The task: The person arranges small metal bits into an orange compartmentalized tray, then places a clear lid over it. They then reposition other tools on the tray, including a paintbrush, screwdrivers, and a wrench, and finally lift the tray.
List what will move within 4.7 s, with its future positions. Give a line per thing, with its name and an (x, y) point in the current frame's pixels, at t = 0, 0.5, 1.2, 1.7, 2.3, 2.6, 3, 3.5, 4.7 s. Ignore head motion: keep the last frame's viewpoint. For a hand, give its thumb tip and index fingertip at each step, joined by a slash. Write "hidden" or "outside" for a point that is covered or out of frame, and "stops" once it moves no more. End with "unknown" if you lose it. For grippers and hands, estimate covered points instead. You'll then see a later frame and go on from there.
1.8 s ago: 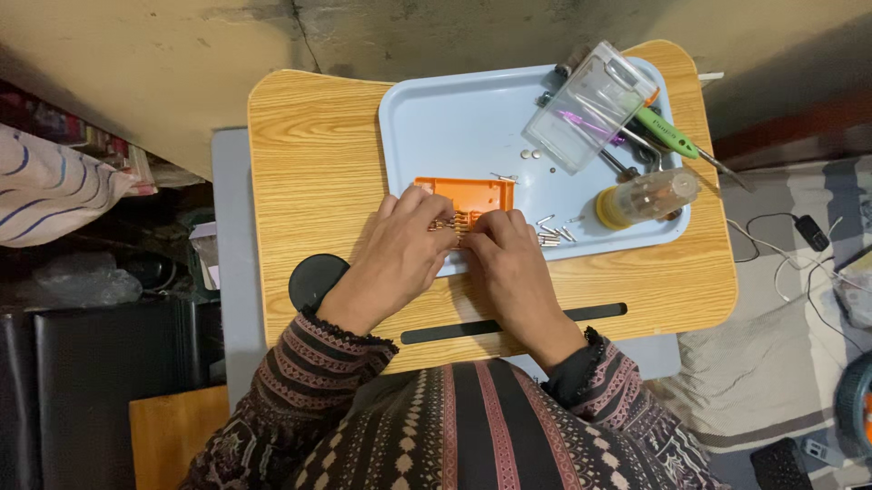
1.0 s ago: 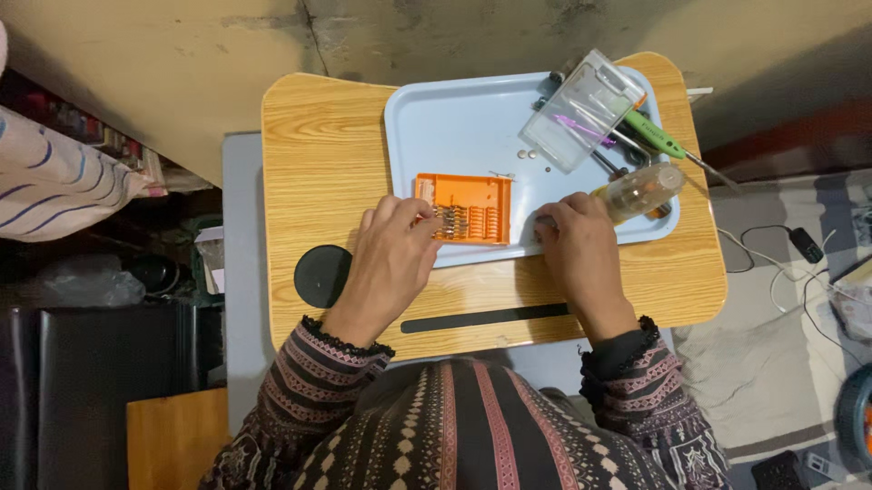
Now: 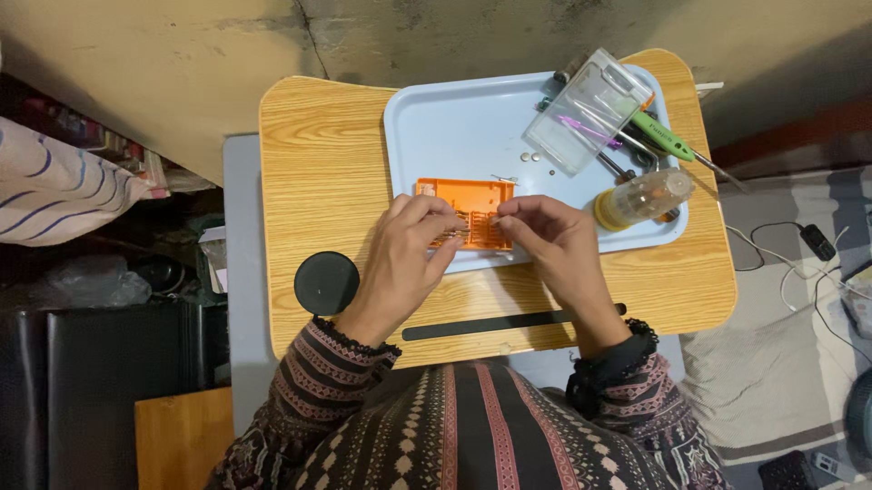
small metal screwdriver bit: (493, 222) (473, 225) (482, 219) (479, 218) hidden hidden hidden hidden hidden
left hand: (460, 242)/(460, 225) (463, 230)/(460, 221) (468, 224)/(465, 216) (468, 222)/(467, 213) (465, 224)/(466, 218) (465, 221)/(463, 211) (463, 230)/(460, 222) (459, 232)/(458, 223) (469, 221)/(467, 214)
right hand: (506, 222)/(499, 209) (484, 232)/(484, 222) (507, 235)/(494, 212) (499, 239)/(488, 214) (491, 249)/(480, 220) (541, 230)/(536, 208) (575, 222)/(568, 216) (566, 218)/(567, 215) (494, 215)/(500, 206)

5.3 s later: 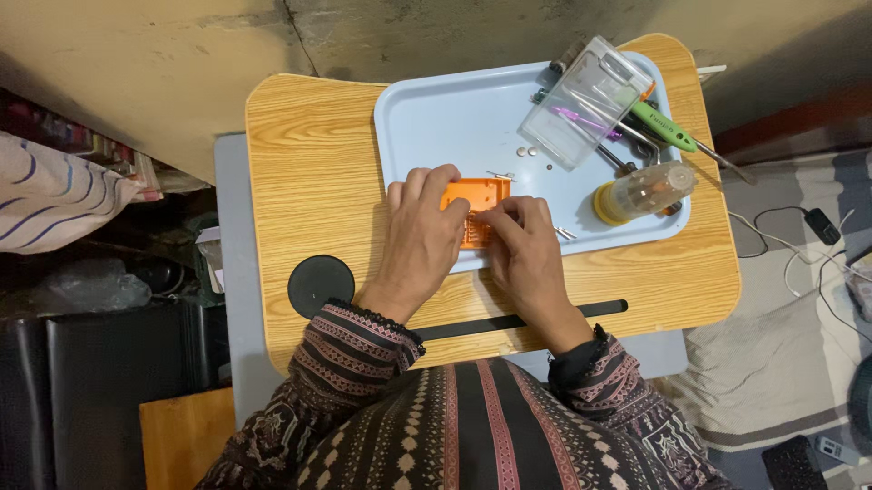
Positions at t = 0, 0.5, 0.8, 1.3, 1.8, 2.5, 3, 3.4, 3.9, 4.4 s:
small metal screwdriver bit: hidden hidden hidden hidden hidden hidden hidden hidden (503, 208) (480, 219)
left hand: (464, 221)/(460, 213) (459, 225)/(468, 217) (464, 227)/(466, 208) (462, 221)/(458, 216) (464, 217)/(462, 212) (435, 201)/(428, 192) (458, 228)/(451, 222) (438, 216)/(432, 208) (451, 226)/(446, 221) (467, 226)/(464, 219)
right hand: (497, 237)/(481, 214) (490, 240)/(483, 215) (490, 242)/(481, 217) (501, 233)/(493, 214) (494, 247)/(478, 213) (535, 223)/(533, 206) (551, 226)/(552, 223) (541, 214)/(548, 215) (511, 216)/(508, 200) (494, 221)/(494, 213)

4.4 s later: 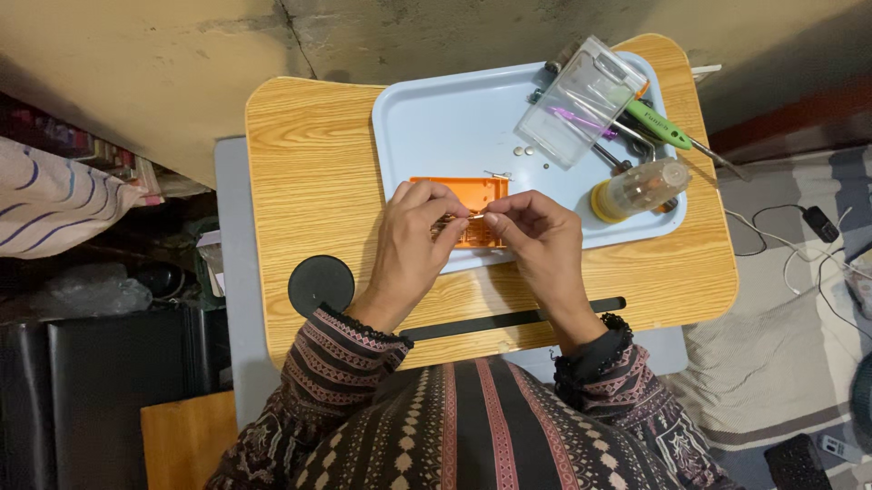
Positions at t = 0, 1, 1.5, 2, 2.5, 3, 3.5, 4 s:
right hand: (492, 217)/(491, 209) (492, 236)/(481, 215) (487, 238)/(479, 214) (501, 232)/(494, 211) (553, 229)/(556, 222) (540, 229)/(544, 221) (545, 217)/(538, 191) (487, 226)/(485, 218)

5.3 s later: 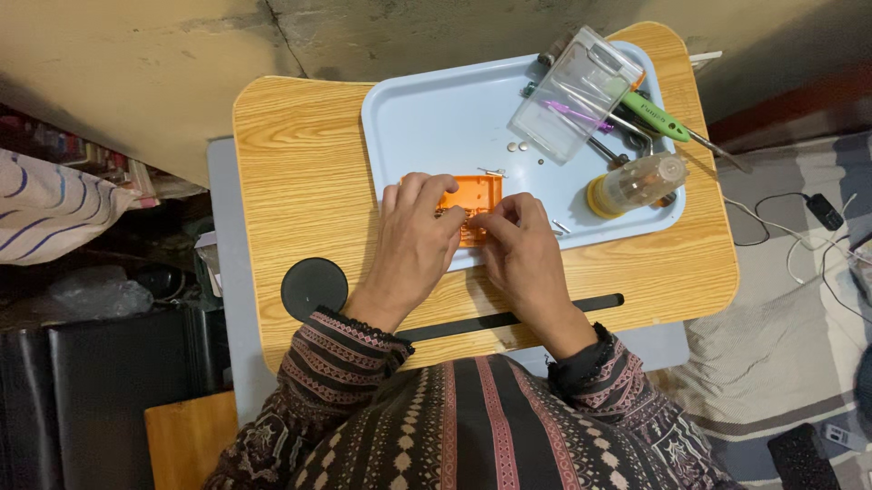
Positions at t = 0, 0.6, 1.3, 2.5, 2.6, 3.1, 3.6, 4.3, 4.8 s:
right hand: (486, 243)/(475, 219) (484, 244)/(474, 224) (543, 227)/(546, 221) (475, 233)/(474, 215) (477, 233)/(475, 204) (477, 233)/(475, 207) (478, 240)/(475, 224) (475, 251)/(472, 236) (546, 222)/(548, 207)

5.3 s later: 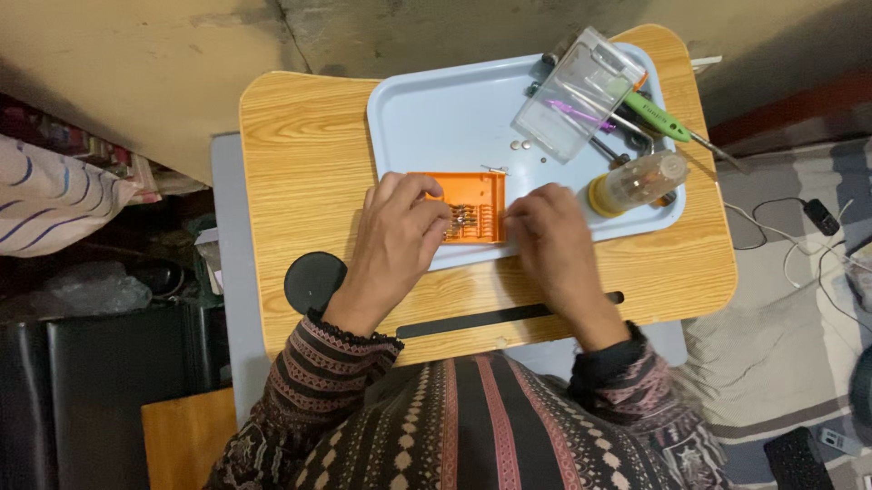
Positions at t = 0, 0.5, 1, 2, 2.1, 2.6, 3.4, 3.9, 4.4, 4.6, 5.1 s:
small metal screwdriver bit: (507, 220) (469, 227) (475, 227) hidden hidden hidden hidden hidden hidden hidden hidden
small metal screwdriver bit: hidden hidden hidden hidden hidden hidden (532, 210) (518, 206) (515, 204) stops
left hand: (447, 222)/(442, 218) (462, 231)/(461, 223) (464, 236)/(464, 223) (453, 226)/(454, 207) (458, 234)/(459, 221) (458, 236)/(459, 223) (444, 229)/(444, 216) stops
right hand: (511, 225)/(514, 216) (473, 234)/(479, 220) (489, 239)/(487, 222) (554, 222)/(556, 215) (549, 230)/(551, 221) (535, 208)/(540, 205) (536, 218)/(535, 205) (524, 213)/(525, 208) (524, 218)/(527, 212) (520, 211)/(523, 204) (520, 209)/(526, 202)

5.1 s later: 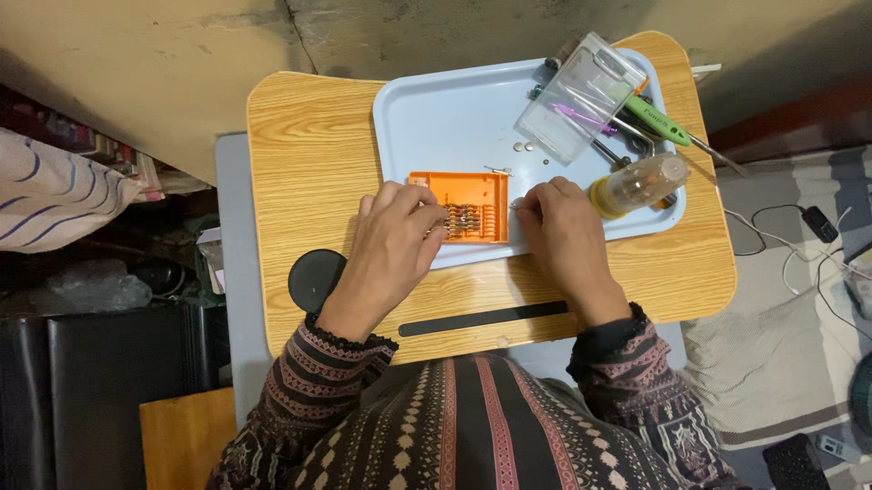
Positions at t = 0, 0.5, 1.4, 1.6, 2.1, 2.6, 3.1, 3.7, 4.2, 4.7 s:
small metal screwdriver bit: (515, 204) (473, 230) (477, 230) (476, 233) hidden hidden hidden hidden hidden hidden
small metal screwdriver bit: hidden (567, 219) (567, 219) (567, 219) (567, 219) (567, 219) (567, 219) hidden hidden (490, 207)
left hand: (443, 231)/(443, 218) (462, 235)/(460, 226) (463, 233)/(460, 227) (460, 236)/(461, 225) (460, 245)/(467, 223) (459, 227)/(449, 218) (461, 229)/(456, 215) (456, 226)/(444, 211) (464, 217)/(459, 209) (483, 216)/(482, 206)
right hand: (522, 212)/(528, 205) (484, 239)/(489, 221) (498, 245)/(488, 224) (494, 249)/(483, 230) (487, 253)/(480, 231) (489, 251)/(477, 226) (491, 252)/(477, 228) (559, 214)/(562, 211) (508, 214)/(521, 181) (494, 215)/(505, 181)

